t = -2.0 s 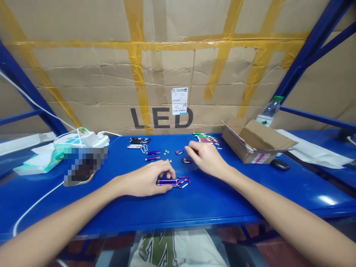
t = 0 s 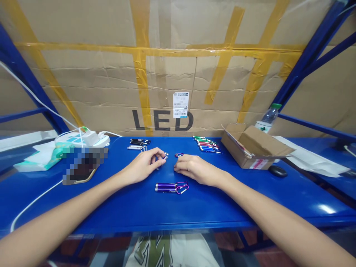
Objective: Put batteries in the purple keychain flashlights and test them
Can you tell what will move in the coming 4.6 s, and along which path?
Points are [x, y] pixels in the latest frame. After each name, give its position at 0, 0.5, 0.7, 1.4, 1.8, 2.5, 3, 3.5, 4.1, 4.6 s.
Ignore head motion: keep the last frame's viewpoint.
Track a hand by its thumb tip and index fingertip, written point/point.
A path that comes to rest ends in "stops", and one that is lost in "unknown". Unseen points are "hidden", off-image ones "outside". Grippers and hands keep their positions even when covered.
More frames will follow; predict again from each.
purple keychain flashlight: [160, 158] [164, 165] [164, 164] [165, 164] [165, 165] [163, 161] stops
left hand: [166, 159]/[165, 159] [171, 168]/[170, 165] [171, 168]/[171, 166] [170, 168]/[171, 164] [171, 169]/[173, 166] [168, 163]/[170, 161] [170, 166]/[171, 163] stops
right hand: [177, 170]/[175, 175] [178, 170]/[179, 173] [178, 165]/[179, 168] [174, 166]/[175, 164] [174, 169]/[175, 168] [178, 171]/[179, 170] [178, 161]/[178, 162] [175, 167]/[172, 167] [181, 172]/[181, 175] [182, 169]/[183, 176]

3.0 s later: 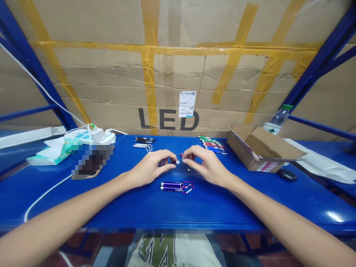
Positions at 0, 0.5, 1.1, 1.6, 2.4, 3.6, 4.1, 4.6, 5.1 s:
small silver button batteries: [183, 161] [177, 162] hidden hidden [178, 169] hidden hidden hidden hidden
left hand: [176, 165]/[177, 162] [176, 166]/[177, 163] [176, 163]/[175, 160] [176, 165]/[176, 162] [179, 172]/[179, 169] [175, 164]/[178, 158] [176, 158]/[175, 169] [180, 159]/[171, 174] [176, 167]/[176, 167]
right hand: [184, 160]/[184, 161] [182, 166]/[179, 167] [187, 171]/[186, 175] [188, 169]/[189, 175] [182, 169]/[182, 171] [186, 158]/[185, 159] [184, 164]/[182, 165] [181, 169]/[178, 171] [177, 166]/[181, 169]

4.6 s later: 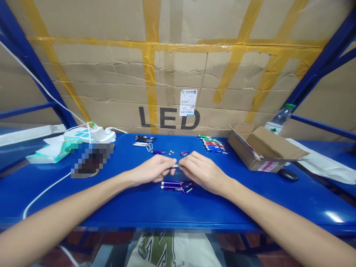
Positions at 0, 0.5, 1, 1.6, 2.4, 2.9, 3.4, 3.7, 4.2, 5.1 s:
purple keychain flashlight: [171, 166] [171, 163] [168, 158] [170, 158] [170, 159] [170, 162] [171, 163] [172, 164] [171, 160] [174, 179]
purple carabiner clip: hidden hidden [184, 155] [184, 158] [180, 158] [180, 160] [179, 159] [180, 159] [180, 158] [187, 179]
left hand: [180, 158]/[171, 173] [175, 165]/[176, 166] [175, 159]/[175, 160] [176, 154]/[173, 164] [177, 157]/[174, 165] [177, 160]/[176, 169] [179, 160]/[176, 171] [178, 159]/[175, 171] [177, 154]/[174, 165] [179, 171]/[180, 170]
right hand: [181, 167]/[178, 170] [177, 165]/[181, 168] [185, 153]/[188, 160] [185, 157]/[189, 163] [182, 161]/[179, 165] [181, 166]/[179, 162] [182, 164]/[179, 161] [183, 164]/[178, 160] [183, 163]/[179, 159] [188, 158]/[177, 150]

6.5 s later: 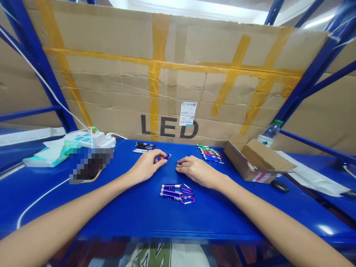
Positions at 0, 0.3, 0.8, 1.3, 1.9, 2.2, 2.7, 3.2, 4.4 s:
purple keychain flashlight: [164, 158] [167, 162] [170, 165] stops
small silver button batteries: hidden [183, 177] [180, 173] [177, 167] [177, 167] [186, 173] [184, 169] [181, 166] hidden
left hand: [166, 159]/[166, 158] [170, 164]/[170, 162] [174, 169]/[173, 166] [175, 172]/[176, 171] [175, 171]/[175, 169] [173, 167]/[173, 165] [172, 166]/[172, 165] [173, 169]/[173, 167] [172, 168]/[175, 166]
right hand: [182, 172]/[174, 172] [185, 176]/[179, 177] [182, 172]/[183, 173] [179, 168]/[179, 169] [179, 170]/[174, 170] [183, 164]/[181, 163] [184, 173]/[182, 174] [182, 167]/[182, 168] [183, 170]/[184, 172]

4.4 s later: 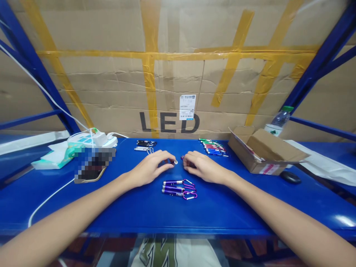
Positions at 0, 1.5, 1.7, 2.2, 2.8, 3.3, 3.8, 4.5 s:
left hand: [172, 165]/[175, 162] [176, 163]/[177, 157] [174, 162]/[178, 153] [176, 165]/[173, 160] [175, 166]/[174, 161] [175, 167]/[175, 162] [175, 162]/[177, 163] [177, 165]/[172, 166]
right hand: [184, 166]/[186, 168] [189, 155]/[180, 151] [187, 159]/[180, 159] [186, 160]/[184, 162] [183, 156]/[182, 158] [180, 160]/[180, 161] [180, 160]/[180, 161] [180, 165]/[179, 167]

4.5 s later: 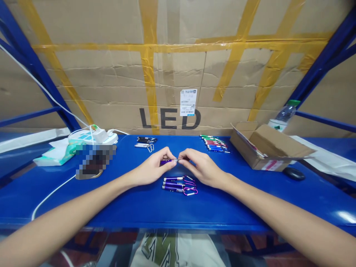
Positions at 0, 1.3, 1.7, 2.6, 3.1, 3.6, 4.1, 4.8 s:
purple carabiner clip: hidden [188, 159] [188, 158] [178, 157] stops
left hand: [178, 162]/[173, 163] [176, 159]/[175, 159] [175, 159]/[175, 160] [177, 163]/[176, 159] [179, 164]/[176, 160] [177, 160]/[176, 157] stops
right hand: [181, 161]/[180, 164] [187, 156]/[189, 157] [189, 156]/[191, 160] [181, 161]/[177, 160] stops

